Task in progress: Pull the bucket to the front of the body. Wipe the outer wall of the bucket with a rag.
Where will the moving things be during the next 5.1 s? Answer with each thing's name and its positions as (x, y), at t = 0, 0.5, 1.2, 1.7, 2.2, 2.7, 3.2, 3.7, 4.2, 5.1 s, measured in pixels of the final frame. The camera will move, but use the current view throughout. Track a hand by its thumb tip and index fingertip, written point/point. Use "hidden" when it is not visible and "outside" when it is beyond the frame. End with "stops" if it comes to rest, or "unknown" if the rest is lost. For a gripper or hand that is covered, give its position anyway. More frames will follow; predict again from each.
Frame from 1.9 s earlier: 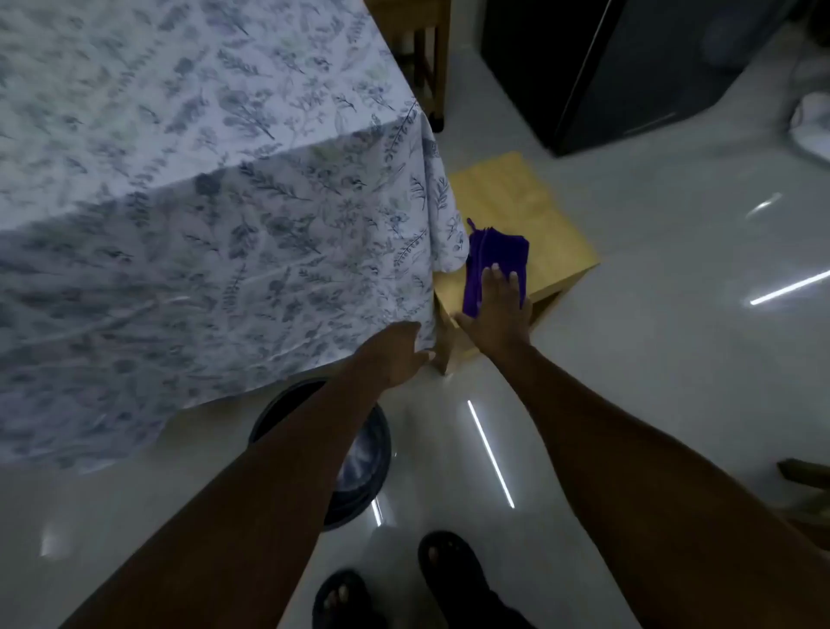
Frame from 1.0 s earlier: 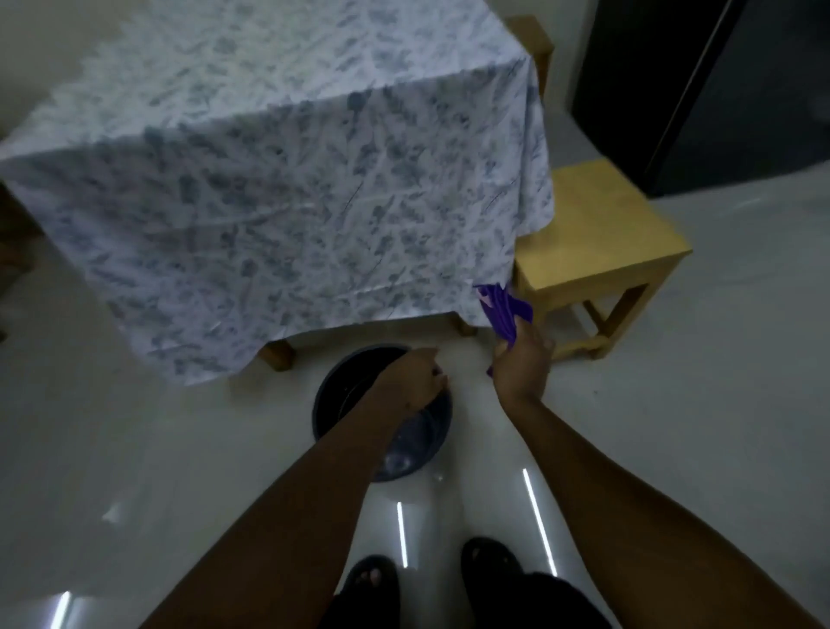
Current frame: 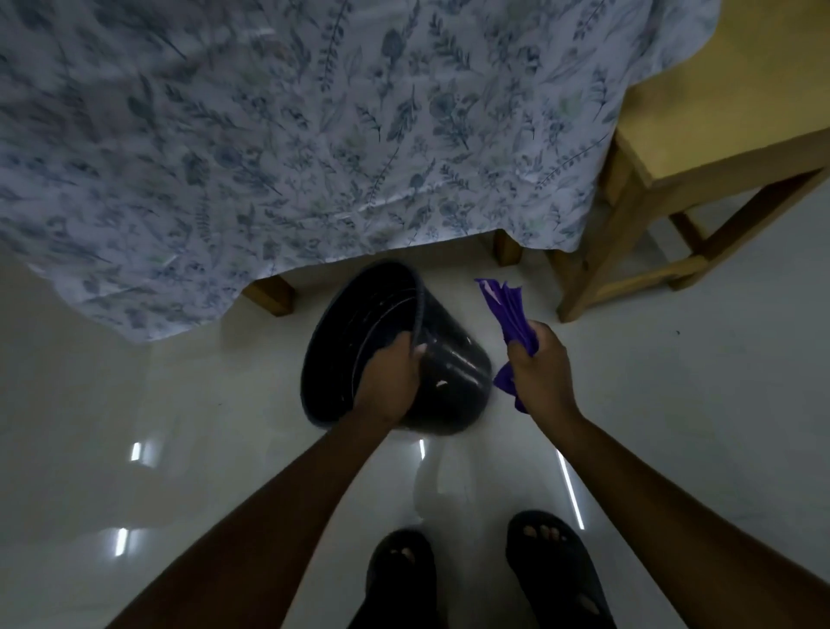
black plastic bucket: (393, 353) (462, 419) (460, 413) (458, 414) (458, 410) (457, 408) (460, 407) (456, 421) stops
purple rag: (514, 338) (449, 378) (470, 369) (472, 376) (478, 379) (475, 391) (478, 371) (472, 385) (470, 389) (458, 377)
left hand: (418, 344)/(414, 345) (402, 379)/(406, 392) (403, 365)/(401, 377) (404, 362)/(400, 375) (403, 354)/(399, 368) (404, 349)/(398, 363) (402, 384)/(406, 386) (402, 342)/(404, 364) stops
right hand: (511, 344)/(515, 324) (433, 402)/(450, 376) (466, 373)/(473, 346) (462, 388)/(473, 355) (468, 399)/(472, 361) (458, 403)/(467, 362) (464, 359)/(471, 335) (442, 380)/(448, 352) (443, 381)/(455, 352) (439, 365)/(450, 346)

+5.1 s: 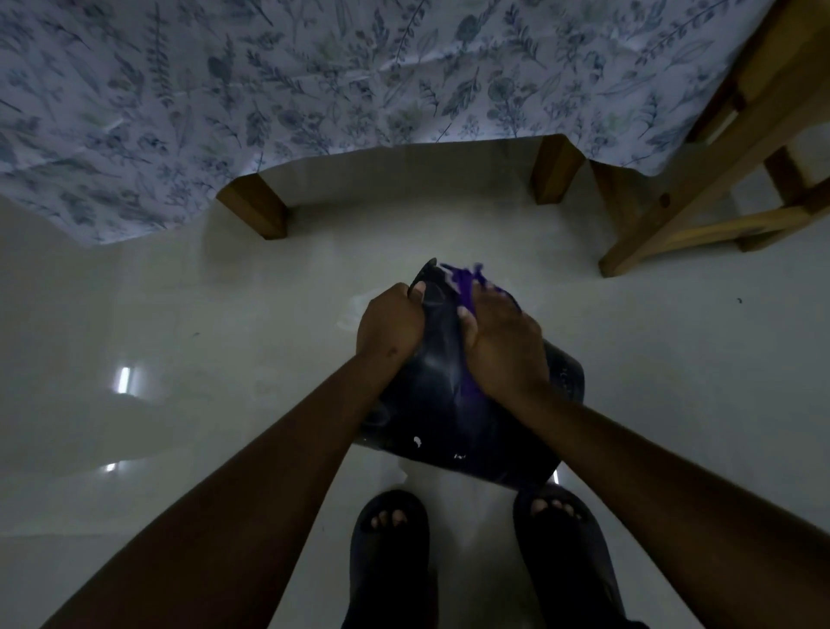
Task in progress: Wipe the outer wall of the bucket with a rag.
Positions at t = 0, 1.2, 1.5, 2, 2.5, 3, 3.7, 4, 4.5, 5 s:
black plastic bucket: (469, 384) (471, 377) (474, 375) (483, 349) (482, 349) (476, 357) (471, 364) (469, 362) (469, 357) (467, 352)
purple rag: (488, 326) (510, 340) (497, 323) (523, 322) (506, 340) (498, 329) (504, 324) (505, 326) (503, 336) (497, 357)
left hand: (416, 281)/(413, 308) (411, 304)/(406, 324) (420, 296)/(415, 315) (434, 277)/(431, 291) (428, 274)/(423, 296) (418, 282)/(413, 305) (414, 286)/(407, 309) (416, 280)/(409, 304) (424, 281)/(417, 298) (415, 291)/(409, 305)
right hand: (465, 308)/(479, 287) (480, 333)/(492, 297) (474, 305)/(480, 274) (487, 309)/(498, 272) (468, 330)/(473, 287) (462, 310)/(468, 272) (467, 319)/(474, 283) (468, 305)/(478, 276) (464, 327)/(470, 284) (453, 369)/(463, 318)

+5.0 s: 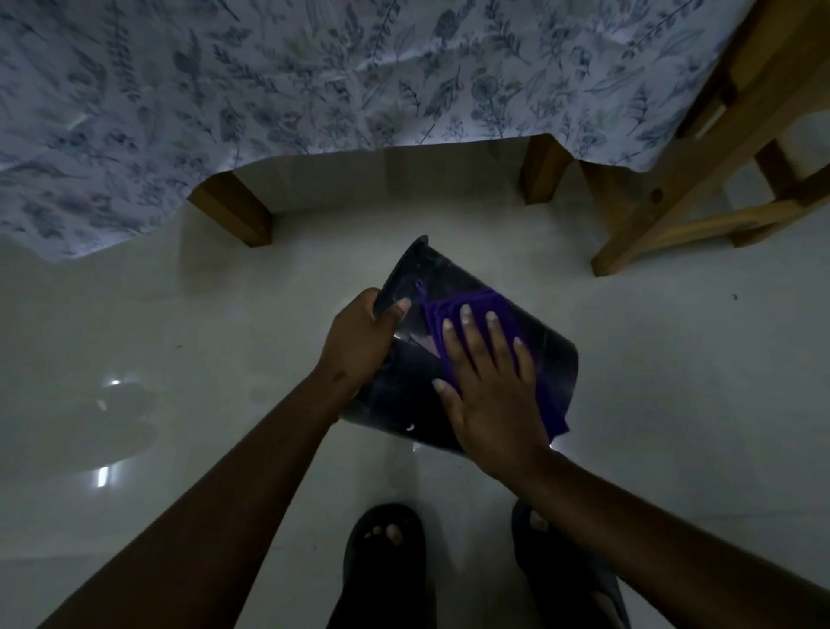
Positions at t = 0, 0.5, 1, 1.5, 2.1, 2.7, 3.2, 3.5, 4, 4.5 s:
black plastic bucket: (458, 358) (447, 377) (446, 385) (444, 384) (449, 373) (441, 387) (453, 388) (452, 374) (448, 384) (453, 371)
purple rag: (490, 363) (497, 371) (480, 382) (480, 383) (491, 352) (494, 354) (491, 345) (477, 349) (481, 348) (479, 338)
left hand: (402, 296)/(396, 310) (401, 284)/(389, 302) (389, 292)/(380, 316) (400, 290)/(388, 312) (394, 292)/(386, 306) (392, 289)/(384, 310) (389, 322)/(378, 327) (383, 291)/(380, 305) (380, 297)/(379, 310) (378, 281)/(380, 299)
right hand: (444, 377)/(453, 322) (457, 374)/(456, 327) (428, 392)/(431, 341) (441, 382)/(451, 335) (457, 328)/(461, 295) (447, 360)/(450, 317) (454, 310)/(451, 286) (440, 342)/(437, 305) (438, 322)/(439, 292) (436, 318)/(446, 284)

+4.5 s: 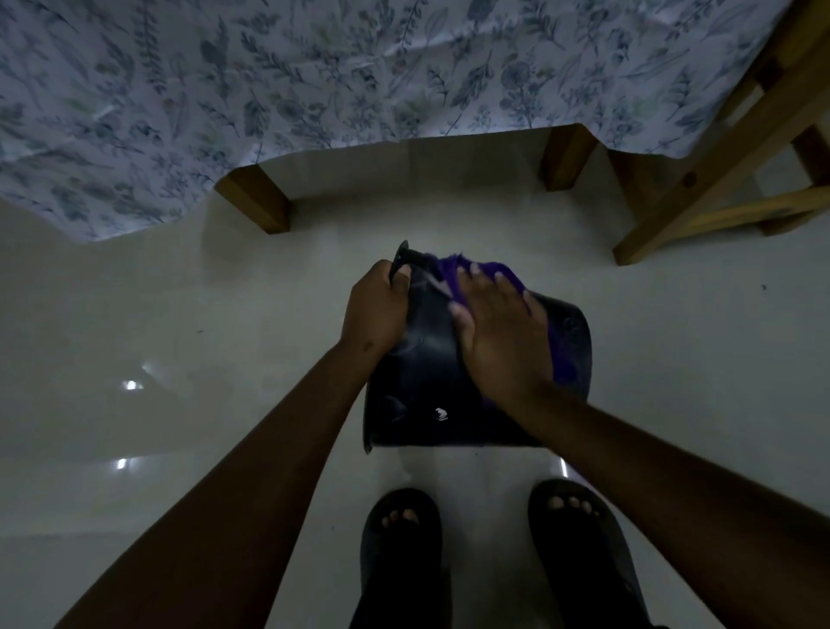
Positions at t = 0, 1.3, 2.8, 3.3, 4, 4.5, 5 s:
purple rag: (502, 324) (519, 322) (511, 328) (506, 315) (495, 354) (504, 336) (493, 351)
left hand: (401, 265)/(402, 285) (434, 275)/(420, 272) (411, 264)/(409, 292) (414, 254)/(413, 281) (421, 248)/(414, 276) (409, 266)/(409, 290) (401, 276)/(397, 306)
right hand: (459, 303)/(469, 270) (477, 307)/(489, 269) (472, 317)/(469, 278) (478, 289)/(475, 257) (457, 354)/(449, 314) (465, 339)/(462, 297) (450, 361)/(447, 317)

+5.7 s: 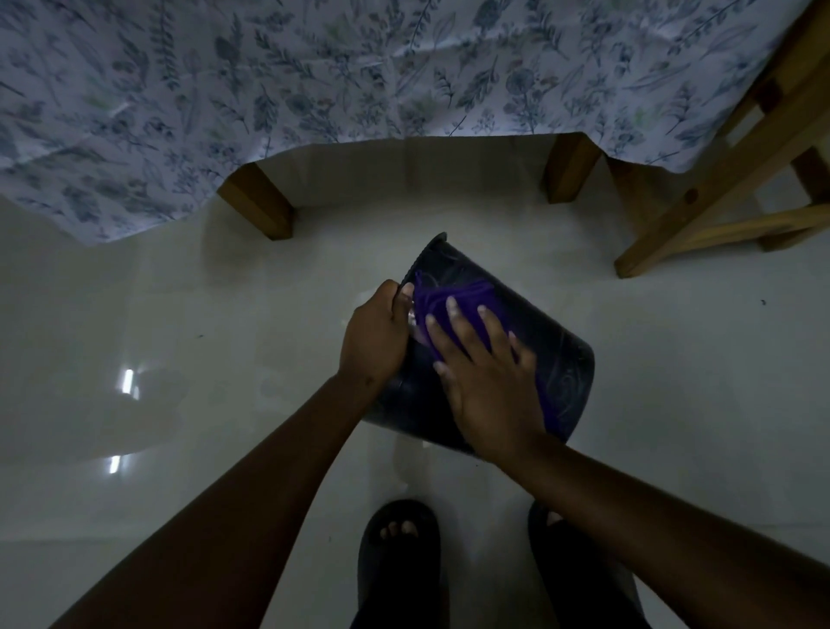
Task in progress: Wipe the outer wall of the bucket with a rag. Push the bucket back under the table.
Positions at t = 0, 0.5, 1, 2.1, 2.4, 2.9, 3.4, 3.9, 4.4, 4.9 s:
black plastic bucket: (476, 355) (475, 360) (478, 356) (475, 352) (480, 346) (439, 326) (424, 297) (440, 293) stops
purple rag: (481, 355) (487, 355) (520, 342) (531, 318) (530, 319) (537, 323) (575, 345) (674, 317) outside outside
left hand: (408, 283)/(410, 314) (398, 298)/(397, 329) (419, 267)/(416, 297) (415, 281)/(409, 300) (422, 269)/(418, 289) (439, 296)/(420, 307) (469, 384)/(475, 361) (559, 374)/(534, 323) (791, 200)/(753, 151) (794, 134)/(744, 95)
right hand: (442, 370)/(439, 321) (449, 360)/(446, 315) (481, 336)/(482, 294) (491, 311)/(493, 274) (488, 305)/(495, 263) (532, 278)/(523, 275) (579, 292)/(567, 290) (702, 253)/(681, 235) outside outside

